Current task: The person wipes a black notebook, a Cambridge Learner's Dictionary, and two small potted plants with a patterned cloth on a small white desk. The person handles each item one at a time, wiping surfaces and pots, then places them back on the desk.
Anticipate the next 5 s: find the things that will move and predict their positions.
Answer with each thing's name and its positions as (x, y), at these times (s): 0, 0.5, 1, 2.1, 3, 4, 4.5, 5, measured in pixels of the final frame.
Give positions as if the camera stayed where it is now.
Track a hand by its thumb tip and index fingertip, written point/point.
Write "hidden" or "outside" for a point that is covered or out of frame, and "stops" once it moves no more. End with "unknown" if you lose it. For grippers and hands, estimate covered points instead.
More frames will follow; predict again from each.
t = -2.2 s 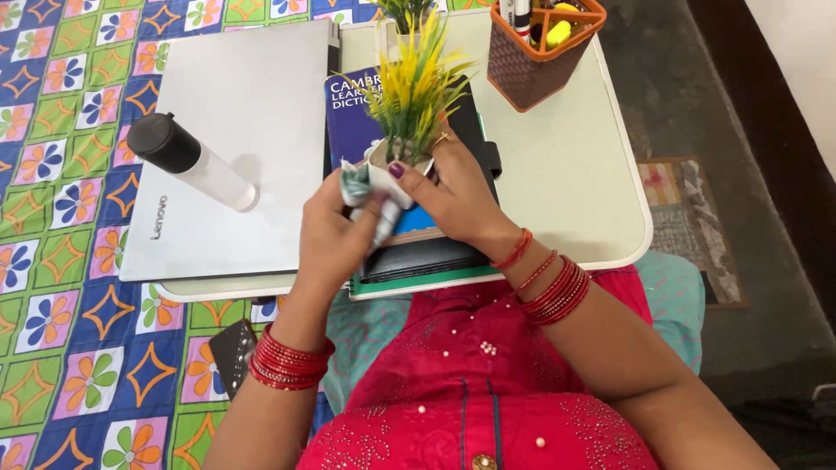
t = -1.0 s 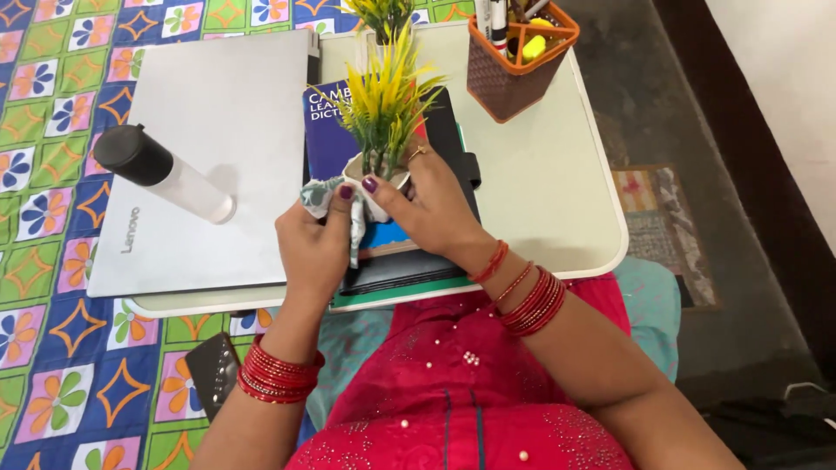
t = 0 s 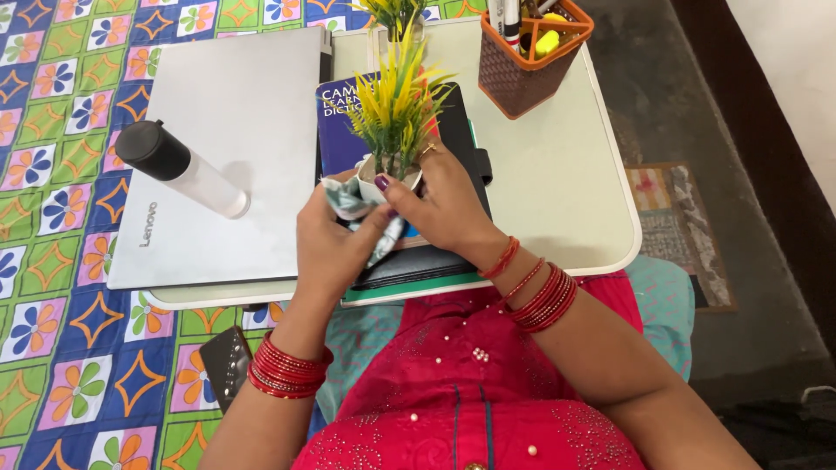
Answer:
small potted plant with yellow-green leaves: (392, 141) (395, 140) (390, 148) (410, 148) (404, 147) (416, 140) (358, 132) (386, 132)
green and white patterned cloth: (361, 209) (348, 207) (370, 207) (360, 197) (349, 197) (374, 190) (334, 188) (350, 183)
left hand: (390, 207)/(362, 176) (369, 191)/(363, 178) (405, 215)/(369, 170) (384, 211)/(358, 147) (381, 199)/(345, 159) (408, 201)/(365, 136) (382, 193)/(353, 156) (393, 188)/(376, 197)
right hand: (371, 182)/(390, 170) (369, 178)/(385, 168) (364, 188)/(390, 167) (369, 195)/(377, 164) (360, 192)/(377, 164) (370, 186)/(386, 151) (367, 197)/(384, 130) (365, 190)/(400, 133)

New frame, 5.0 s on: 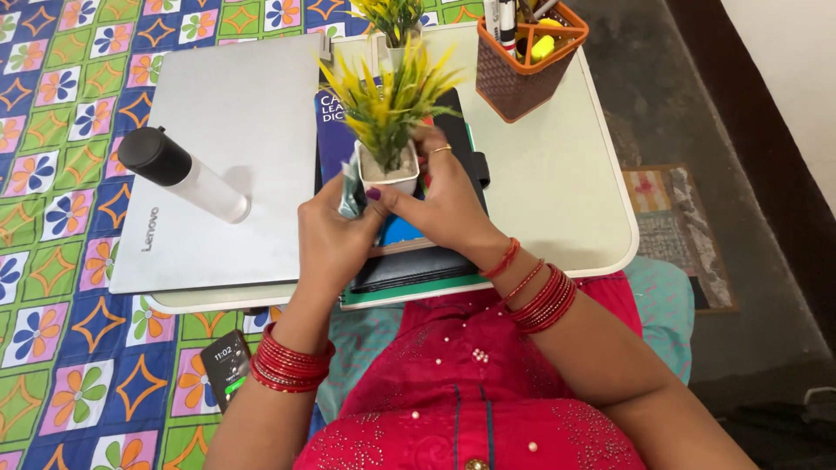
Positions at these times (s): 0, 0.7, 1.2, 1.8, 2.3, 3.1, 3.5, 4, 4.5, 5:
small potted plant with yellow-green leaves: (385, 137) (377, 155) (386, 151) (402, 142) (393, 142) (400, 132) (416, 124) (410, 126) (403, 133) (398, 137)
green and white patterned cloth: (350, 187) (362, 204) (347, 203) (358, 203) (357, 201) (357, 180) (366, 180) (363, 170) (355, 184) (358, 185)
left hand: (392, 192)/(376, 200) (395, 203)/(371, 186) (384, 198)/(373, 201) (380, 201)/(370, 215) (371, 200)/(366, 181) (372, 185)/(362, 152) (380, 187)/(383, 171) (375, 195)/(375, 151) (366, 200)/(371, 175) (363, 196)/(366, 164)
right hand: (365, 194)/(400, 138) (372, 201)/(405, 140) (360, 200)/(377, 162) (369, 189)/(387, 163) (371, 193)/(397, 134) (377, 183)/(425, 121) (376, 174)/(424, 118) (373, 172)/(407, 142) (370, 179)/(415, 128) (368, 175)/(420, 116)

